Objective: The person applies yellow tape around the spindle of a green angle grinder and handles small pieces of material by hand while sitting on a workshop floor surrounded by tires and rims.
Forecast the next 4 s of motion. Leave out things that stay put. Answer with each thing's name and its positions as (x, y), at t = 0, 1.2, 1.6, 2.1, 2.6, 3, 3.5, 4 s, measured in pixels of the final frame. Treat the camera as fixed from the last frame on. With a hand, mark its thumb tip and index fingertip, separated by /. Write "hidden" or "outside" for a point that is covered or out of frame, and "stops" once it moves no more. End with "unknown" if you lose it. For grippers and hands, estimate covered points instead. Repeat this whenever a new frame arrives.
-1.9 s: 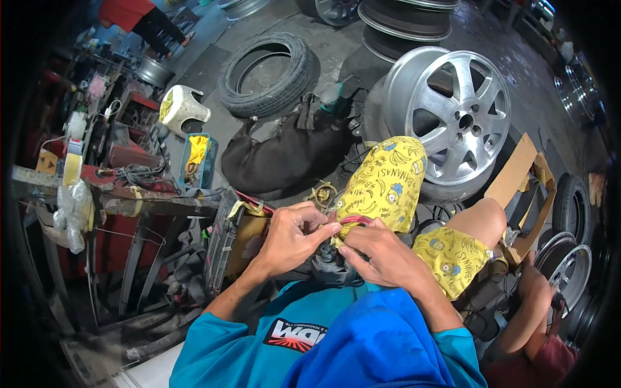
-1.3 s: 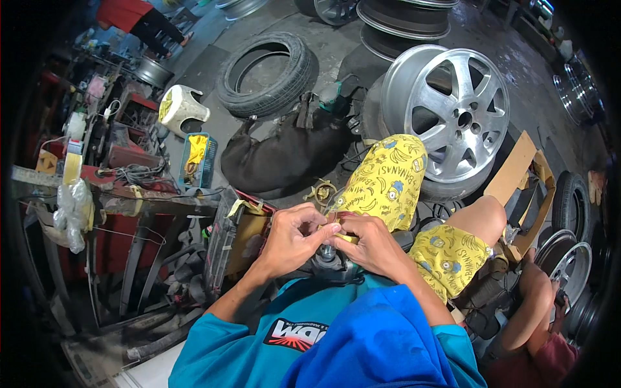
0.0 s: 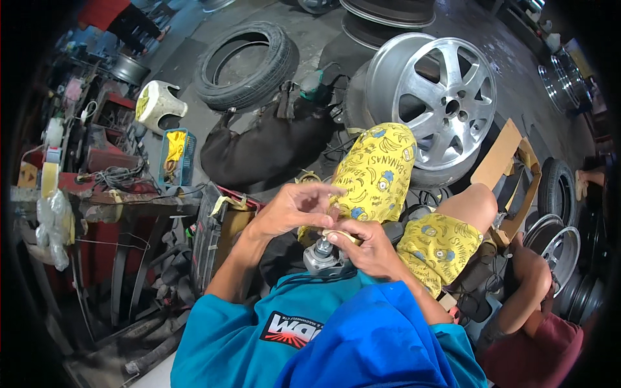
roll of yellow tape: (347, 236) (354, 240) (355, 233) (354, 238) (348, 236) (349, 237) (350, 236) (362, 222)
left hand: (332, 223)/(332, 215) (335, 230)/(334, 234) (333, 224)/(337, 229) (335, 222)/(331, 218) (334, 220)/(338, 220) (334, 214)/(331, 209) (336, 216)/(344, 221) (337, 215)/(334, 210)
right hand: (329, 239)/(326, 234) (338, 247)/(337, 251) (331, 242)/(329, 238) (335, 237)/(337, 231) (329, 237)/(328, 230) (329, 233)/(335, 226) (331, 239)/(327, 229) (342, 237)/(345, 228)

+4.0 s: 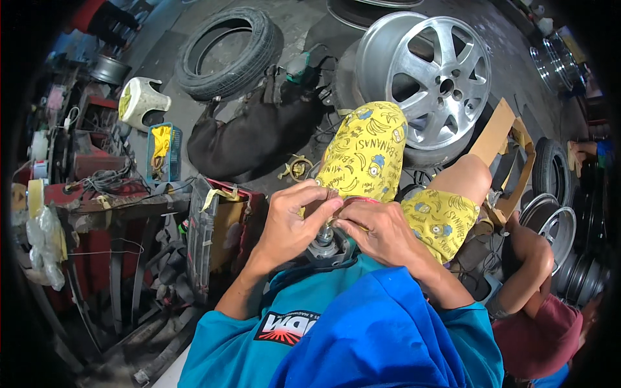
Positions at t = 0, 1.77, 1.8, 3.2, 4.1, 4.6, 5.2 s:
left hand: (334, 203)/(330, 198) (333, 211)/(344, 220) (332, 210)/(343, 219) (337, 200)/(337, 195) (336, 198)/(333, 193) (337, 197)/(341, 190) (335, 195)/(342, 201)
right hand: (341, 226)/(342, 216) (339, 222)/(333, 218) (337, 222)/(331, 218) (337, 214)/(342, 208) (336, 214)/(338, 208) (331, 216)/(335, 213) (335, 217)/(325, 210)

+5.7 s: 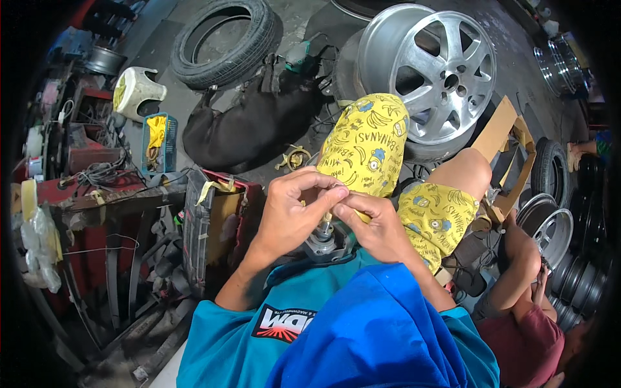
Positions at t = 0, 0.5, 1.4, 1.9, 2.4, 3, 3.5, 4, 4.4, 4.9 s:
roll of yellow tape: (358, 212) (354, 220) (350, 222) (349, 224) (351, 218) stops
left hand: (341, 193)/(339, 184) (336, 197)/(330, 190) (338, 200)/(335, 198) (333, 201)/(324, 198) (334, 197)/(338, 200) (335, 201)/(328, 204) (335, 199)/(323, 198) (336, 201)/(340, 200) (334, 200)/(321, 198) (330, 203)/(331, 201)
right hand: (337, 210)/(331, 202) (332, 216)/(334, 210) (331, 218)/(331, 209) (327, 218)/(331, 210) (332, 217)/(330, 211) (337, 220)/(335, 212) (332, 217)/(334, 214) (330, 221)/(330, 214) (337, 213)/(335, 213) (326, 222)/(324, 219)

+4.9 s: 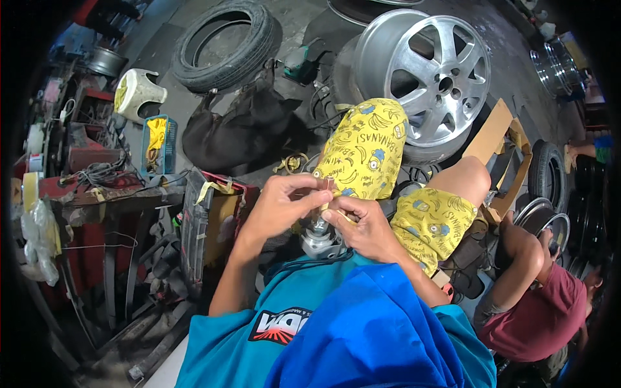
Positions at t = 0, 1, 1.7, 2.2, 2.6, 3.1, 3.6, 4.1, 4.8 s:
left hand: (327, 201)/(328, 199) (332, 210)/(320, 212) (326, 203)/(321, 203) (327, 203)/(332, 207) (317, 215)/(318, 209) (344, 201)/(326, 203) (337, 204)/(340, 203) (343, 203)/(329, 203) (332, 202)/(339, 186)
right hand: (324, 219)/(322, 217) (326, 221)/(323, 214) (327, 223)/(337, 217) (327, 227)/(329, 219) (326, 225)/(329, 219) (337, 223)/(340, 212) (335, 223)/(340, 213) (339, 224)/(340, 214) (328, 220)/(330, 223)

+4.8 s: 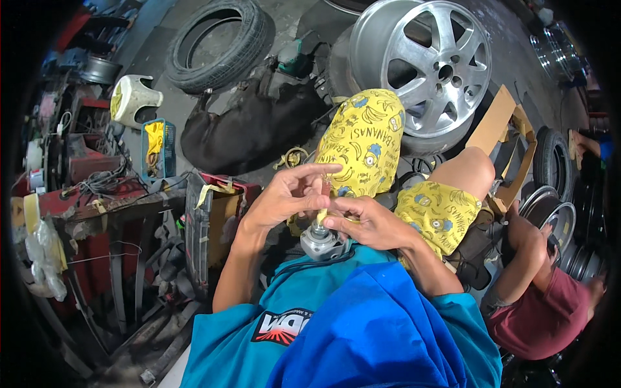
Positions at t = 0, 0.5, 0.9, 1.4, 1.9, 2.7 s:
green angle grinder: (325, 242) (329, 247) (333, 246) (346, 231) (345, 231) (337, 221)
roll of yellow tape: (349, 216) (354, 216) (360, 198) (496, 140) (484, 217) hidden
left hand: (328, 203)/(336, 185) (325, 228)/(324, 210) (334, 228)/(331, 216) (329, 218)/(330, 219) (319, 220)/(331, 226) (303, 189)/(312, 182)
right hand: (325, 221)/(328, 223) (332, 227)/(344, 220) (350, 220)/(358, 210) (480, 147)/(487, 153) (464, 205)/(468, 204) (351, 220)/(344, 196)

